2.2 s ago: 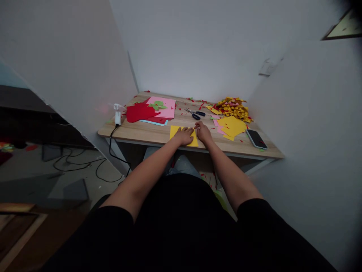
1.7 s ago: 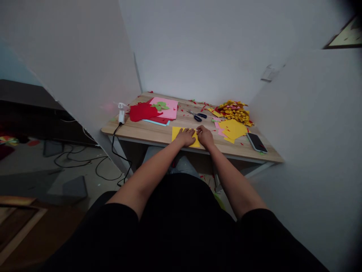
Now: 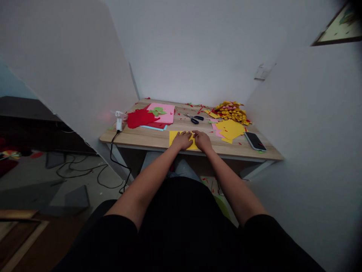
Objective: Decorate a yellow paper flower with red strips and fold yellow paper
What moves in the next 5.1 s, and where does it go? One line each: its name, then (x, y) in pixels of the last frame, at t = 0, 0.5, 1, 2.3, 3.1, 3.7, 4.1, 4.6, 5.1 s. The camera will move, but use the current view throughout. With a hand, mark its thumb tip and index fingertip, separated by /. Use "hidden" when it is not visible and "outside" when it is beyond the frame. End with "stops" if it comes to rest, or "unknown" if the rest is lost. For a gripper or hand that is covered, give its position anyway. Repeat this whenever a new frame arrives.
right hand: (197, 137)/(192, 132) (197, 137)/(192, 133) (197, 137)/(192, 134) (197, 140)/(192, 133) (203, 152)/(195, 143) (194, 136)/(192, 128) (196, 140)/(192, 132) (200, 152)/(195, 142) (195, 136)/(192, 128)

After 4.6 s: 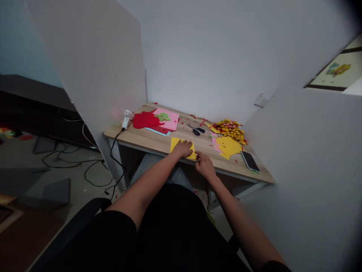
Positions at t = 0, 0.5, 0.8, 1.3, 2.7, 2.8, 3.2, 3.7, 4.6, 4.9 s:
right hand: (199, 162)/(195, 152) (196, 146)/(194, 138) (197, 150)/(194, 141) (197, 160)/(194, 152) (197, 144)/(200, 142) stops

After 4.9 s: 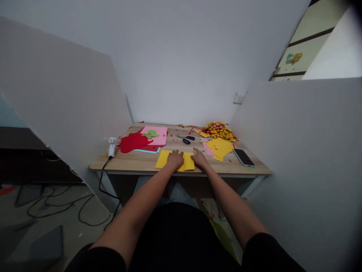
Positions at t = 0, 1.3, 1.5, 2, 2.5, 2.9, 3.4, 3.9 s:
yellow paper sheet: (175, 161) (179, 151) (179, 150) (178, 155) (178, 154) (178, 154) (175, 155) (173, 153)
narrow yellow paper offcut: hidden hidden hidden hidden hidden hidden (188, 153) (196, 152)
left hand: (184, 159)/(182, 153) (177, 138)/(179, 140) (178, 137)/(180, 137) (179, 150)/(182, 146) (181, 151)/(182, 146) (181, 151)/(181, 146) (182, 152)/(181, 146) (181, 149)/(182, 144)
right hand: (189, 154)/(192, 152) (185, 144)/(186, 147) (187, 145)/(188, 148) (188, 146)/(190, 150) (189, 147)/(191, 151) (190, 149)/(193, 155) (192, 153)/(194, 160) (199, 152)/(201, 159)

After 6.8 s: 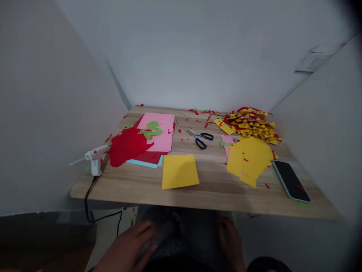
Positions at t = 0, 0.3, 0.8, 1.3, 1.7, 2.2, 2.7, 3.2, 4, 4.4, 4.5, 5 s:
yellow paper sheet: (180, 172) (180, 172) (189, 177) (182, 176) (185, 175) (186, 174) (182, 172) (186, 150) (187, 157) stops
left hand: (156, 238)/(163, 237) (180, 191)/(181, 173) (177, 190)/(181, 185) (187, 203)/(189, 185) (187, 208)/(188, 187) (183, 210)/(186, 186) (174, 206)/(183, 187) (188, 154)/(191, 147) (187, 150)/(186, 144) (187, 150)/(187, 142) (187, 150)/(187, 140) (188, 152)/(187, 138)
right hand: (220, 223)/(217, 222) (210, 195)/(206, 188) (199, 186)/(198, 173) (194, 174)/(194, 169) (188, 198)/(187, 181) (189, 192)/(188, 182) (202, 178)/(203, 180) (191, 146)/(190, 146) (190, 143)/(188, 136) (194, 145)/(189, 136) stops

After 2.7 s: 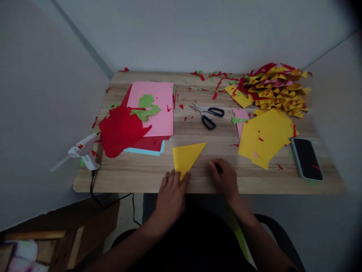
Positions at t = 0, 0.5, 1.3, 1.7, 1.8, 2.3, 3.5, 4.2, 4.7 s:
yellow paper sheet: (186, 157) (189, 130) (190, 138) (191, 137) (190, 138) (192, 139) (192, 140) (194, 131) (195, 140)
left hand: (181, 190)/(189, 173) (193, 135)/(195, 127) (190, 130)/(190, 123) (190, 130)/(190, 120) (190, 130)/(190, 118) (192, 132)/(190, 115) (194, 134)/(191, 122) stops
right hand: (210, 163)/(210, 164) (196, 127)/(194, 126) (194, 121)/(191, 112) (199, 124)/(192, 112) (198, 125)/(192, 112) (197, 124)/(191, 110) (194, 122)/(192, 118) (190, 110)/(188, 107) (193, 117)/(192, 114)

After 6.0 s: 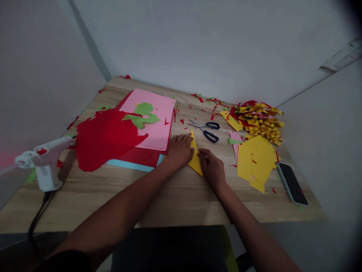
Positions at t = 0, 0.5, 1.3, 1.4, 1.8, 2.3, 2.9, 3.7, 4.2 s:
yellow paper sheet: (194, 156) (194, 156) (193, 150) (192, 149) (193, 146) (193, 147) (207, 146) (209, 154) (220, 148)
left hand: (192, 149)/(193, 141) (192, 149)/(194, 141) (184, 126)/(185, 128) (183, 126)/(184, 128) (179, 123)/(183, 129) (181, 123)/(184, 130) (195, 145)/(197, 132) (205, 152)/(203, 146) (205, 155)/(205, 150)
right hand: (201, 156)/(198, 152) (209, 183)/(203, 176) (198, 167)/(201, 159) (201, 166)/(202, 160) (202, 164)/(201, 163) (204, 164)/(203, 163) (223, 158)/(220, 163) (215, 157)/(215, 159) (229, 157)/(228, 153)

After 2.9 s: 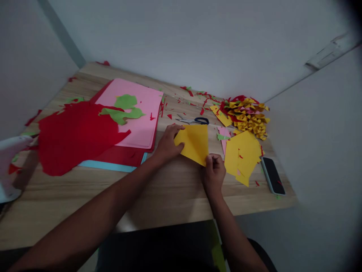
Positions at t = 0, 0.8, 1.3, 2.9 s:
yellow paper sheet: (194, 143) (196, 151) (207, 145) (178, 132)
left hand: (182, 142)/(184, 129) (192, 150)/(190, 143) (191, 152)/(191, 147) (171, 118)/(178, 123)
right hand: (209, 155)/(207, 159) (202, 155)/(202, 155) (216, 154)/(215, 149) (182, 144)/(178, 132)

